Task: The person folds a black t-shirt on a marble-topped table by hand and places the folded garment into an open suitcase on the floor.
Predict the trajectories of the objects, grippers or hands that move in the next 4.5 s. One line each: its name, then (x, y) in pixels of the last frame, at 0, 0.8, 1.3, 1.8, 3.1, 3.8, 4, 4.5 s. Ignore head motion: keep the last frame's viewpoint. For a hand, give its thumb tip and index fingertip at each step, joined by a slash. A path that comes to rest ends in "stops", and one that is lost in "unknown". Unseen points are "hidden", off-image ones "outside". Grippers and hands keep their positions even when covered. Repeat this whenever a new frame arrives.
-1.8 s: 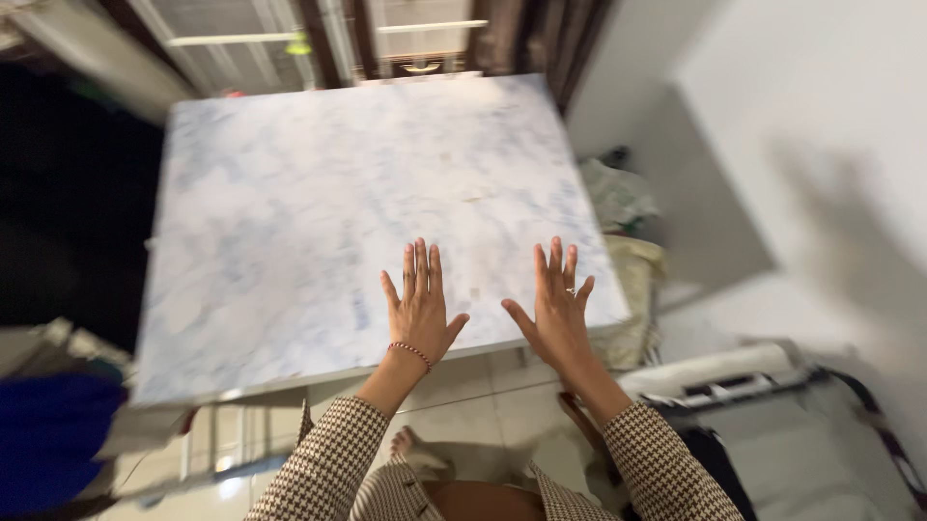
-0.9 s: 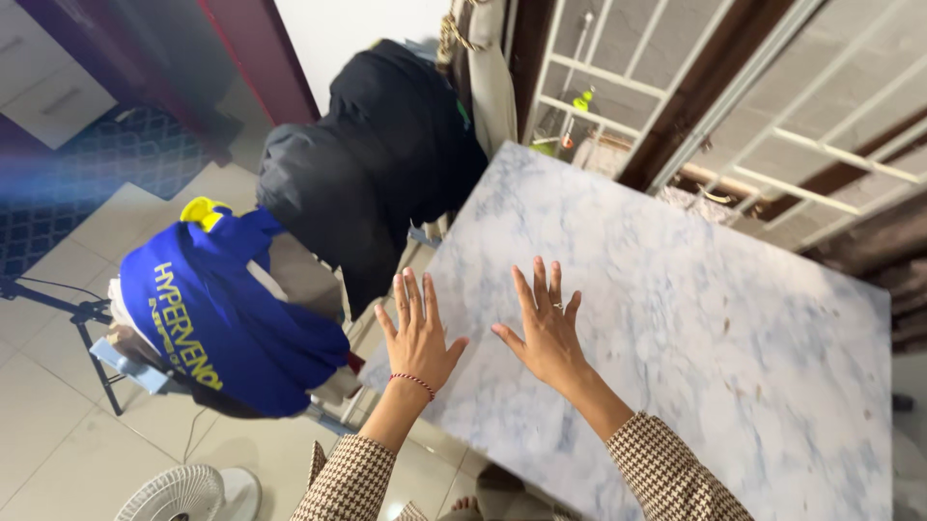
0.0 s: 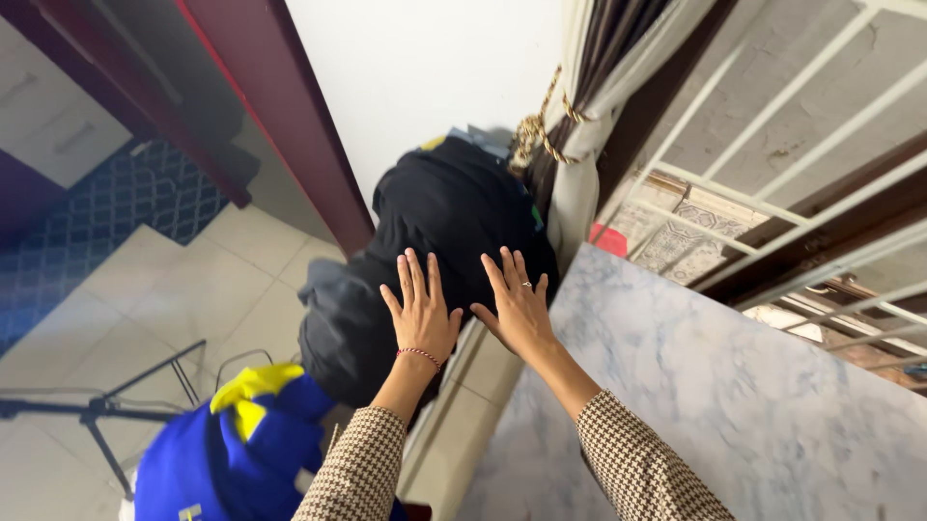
black t-shirt with blue and green print: (463, 210) (456, 216) (464, 221) (595, 299) (692, 511) (684, 514) (679, 515) (676, 514)
left hand: (459, 312)/(428, 255) (440, 264)/(430, 218) (432, 248)/(434, 219) (607, 289)/(617, 269) outside outside outside outside
right hand: (472, 304)/(486, 255) (483, 236)/(480, 230) (538, 259)/(566, 261) (697, 332)/(738, 302) outside outside outside outside

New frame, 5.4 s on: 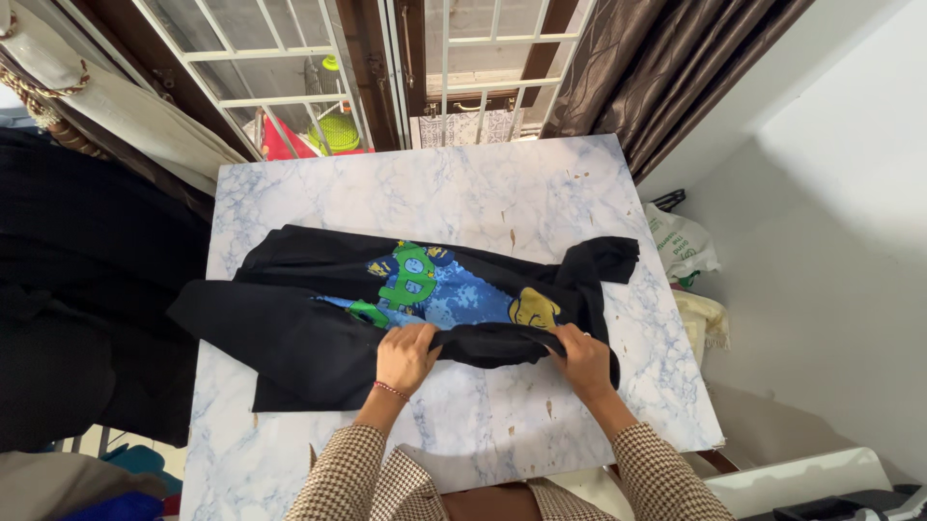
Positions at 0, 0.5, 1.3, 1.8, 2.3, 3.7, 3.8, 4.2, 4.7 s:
black t-shirt with blue and green print: (413, 318) (427, 268) (436, 238) (422, 238) (430, 266) (449, 338) (452, 328) (463, 290) (461, 273)
left hand: (439, 345)/(434, 333) (442, 241)/(432, 233) (447, 175)/(448, 158) (469, 230)/(456, 194) (479, 316)/(465, 277) (408, 252)/(401, 242) (417, 234)/(412, 218) (445, 172)/(442, 170) (523, 237)/(513, 203)
right hand: (546, 341)/(553, 334) (553, 243)/(565, 238) (536, 181)/(548, 179) (520, 199)/(523, 174) (496, 281)/(499, 251) (523, 273)/(522, 256) (533, 255)/(533, 243) (570, 188)/(571, 188) (530, 226)/(538, 197)

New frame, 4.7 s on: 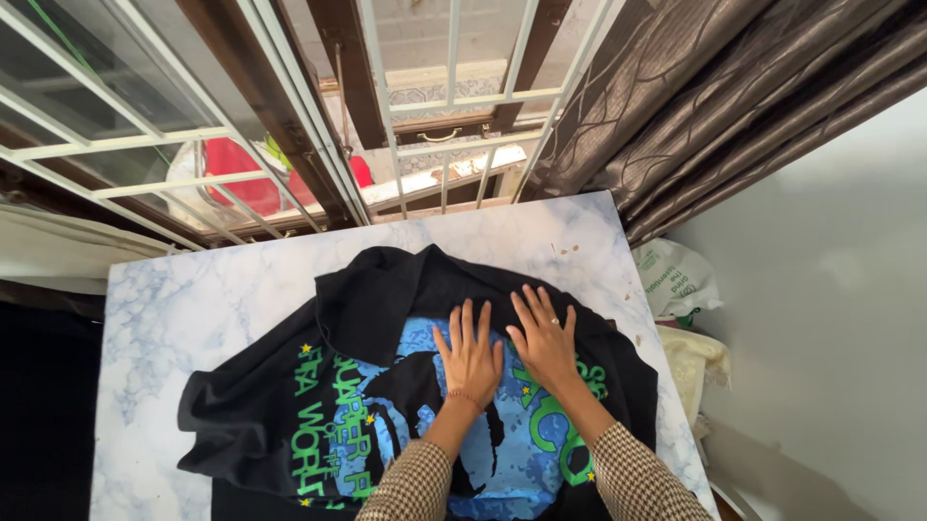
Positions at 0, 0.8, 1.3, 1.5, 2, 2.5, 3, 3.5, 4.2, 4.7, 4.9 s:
black t-shirt with blue and green print: (427, 398) (424, 378) (421, 370) (423, 368) (418, 358) (423, 359) (413, 348) (411, 363) (408, 394) (400, 401) (403, 408)
left hand: (501, 344)/(487, 305) (489, 329)/(477, 283) (485, 314)/(473, 268) (489, 314)/(474, 269) (490, 316)/(463, 262) (507, 340)/(475, 294) (470, 313)/(440, 269) (507, 371)/(473, 322) (524, 419)/(493, 369) (535, 474)/(501, 416) (521, 508)/(486, 448)
right hand: (509, 328)/(517, 292) (508, 286)/(523, 251) (500, 281)/(518, 245) (517, 274)/(548, 238) (521, 292)/(547, 250) (526, 331)/(548, 292) (491, 301)/(512, 262) (569, 340)/(603, 299) (542, 389)/(567, 345) (576, 457)/(608, 414) (578, 512)/(617, 472)

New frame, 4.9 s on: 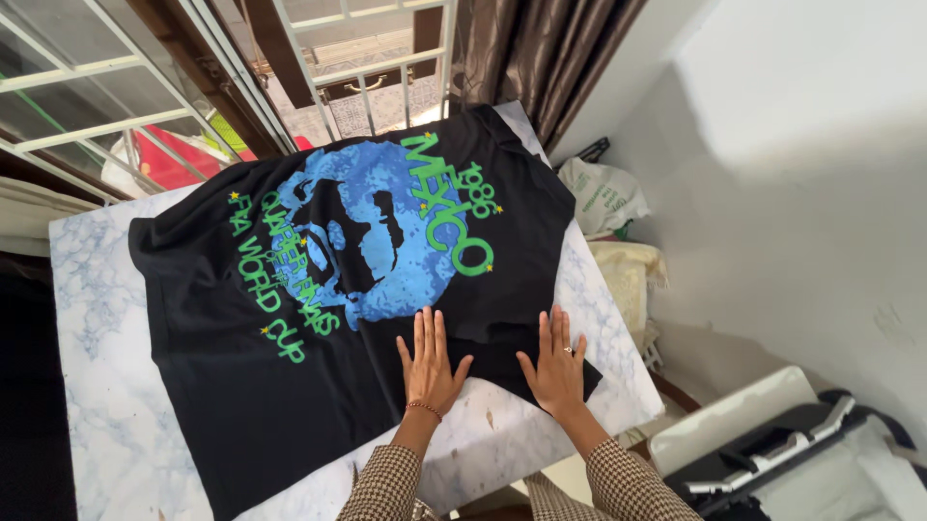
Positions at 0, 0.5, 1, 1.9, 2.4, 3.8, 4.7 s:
black t-shirt with blue and green print: (355, 289) (363, 288) (366, 288) (367, 301) stops
left hand: (470, 355)/(433, 311) (478, 380)/(449, 333) (479, 376)/(450, 330) (481, 378)/(457, 324) (498, 354)/(467, 312) (500, 358)/(469, 316) (500, 366)/(467, 321)
right hand: (518, 351)/(545, 311) (533, 403)/(561, 373) (570, 413)/(587, 415) (592, 371)/(601, 344) (501, 342)/(520, 299) (509, 345)/(523, 303) (499, 343)/(511, 305)

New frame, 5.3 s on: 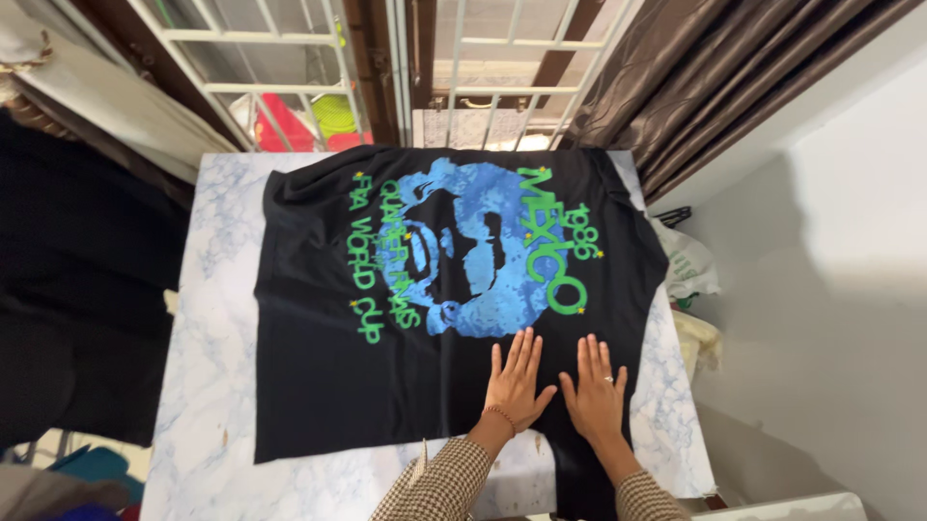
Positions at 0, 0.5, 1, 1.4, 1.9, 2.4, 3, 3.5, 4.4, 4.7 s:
black t-shirt with blue and green print: (452, 301) (460, 298) (447, 297) (437, 294) (433, 296) (421, 306) (435, 292) (442, 299) stops
left hand: (554, 389)/(535, 338) (382, 379)/(353, 343) (347, 395)/(308, 354) (310, 397)/(266, 356) (289, 333)/(256, 287) (345, 357)/(309, 308) (370, 362)/(334, 314) (503, 389)/(471, 338) (553, 477)/(584, 429) (564, 442)/(577, 387)
right hand: (564, 376)/(586, 342) (405, 375)/(407, 333) (364, 386)/(380, 337) (336, 386)/(354, 338) (339, 337)/(357, 288) (391, 336)/(417, 298) (558, 369)/(592, 337) (583, 379)/(610, 342) (640, 407)/(623, 369) (617, 391)/(612, 353)

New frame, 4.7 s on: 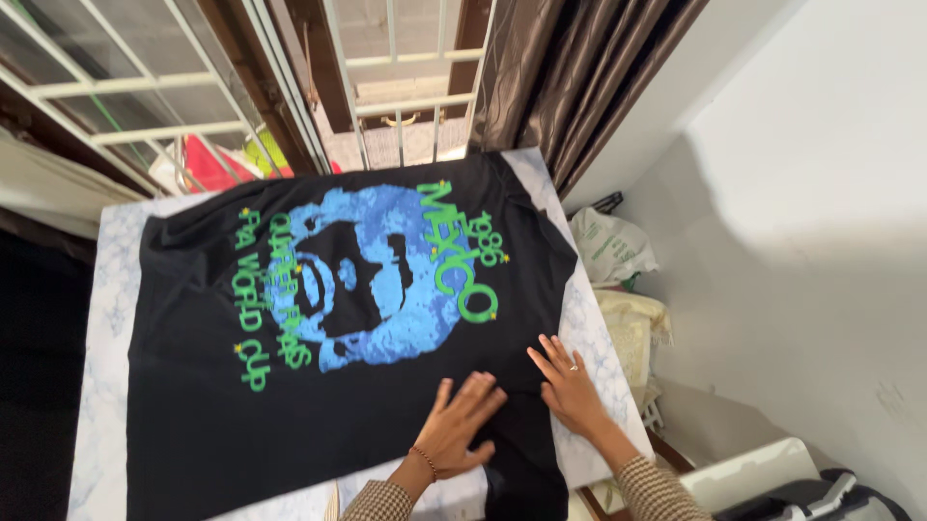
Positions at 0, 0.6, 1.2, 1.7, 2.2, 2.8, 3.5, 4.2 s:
black t-shirt with blue and green print: (355, 330) (355, 317) (357, 322) (356, 324) (347, 288) (353, 277) (354, 275) (347, 280)
left hand: (490, 451)/(496, 392) (449, 377)/(418, 332) (487, 460)/(510, 438) (479, 404)/(481, 391) (433, 281)/(437, 273) (422, 249)/(424, 238) (410, 249)/(405, 249) (407, 224)/(394, 255)
right hand: (543, 387)/(532, 351) (511, 366)/(523, 328) (550, 423)/(528, 383) (536, 392)/(524, 373) (507, 277)/(514, 276) (506, 288)/(512, 271) (527, 301)/(532, 292) (541, 279)/(553, 269)

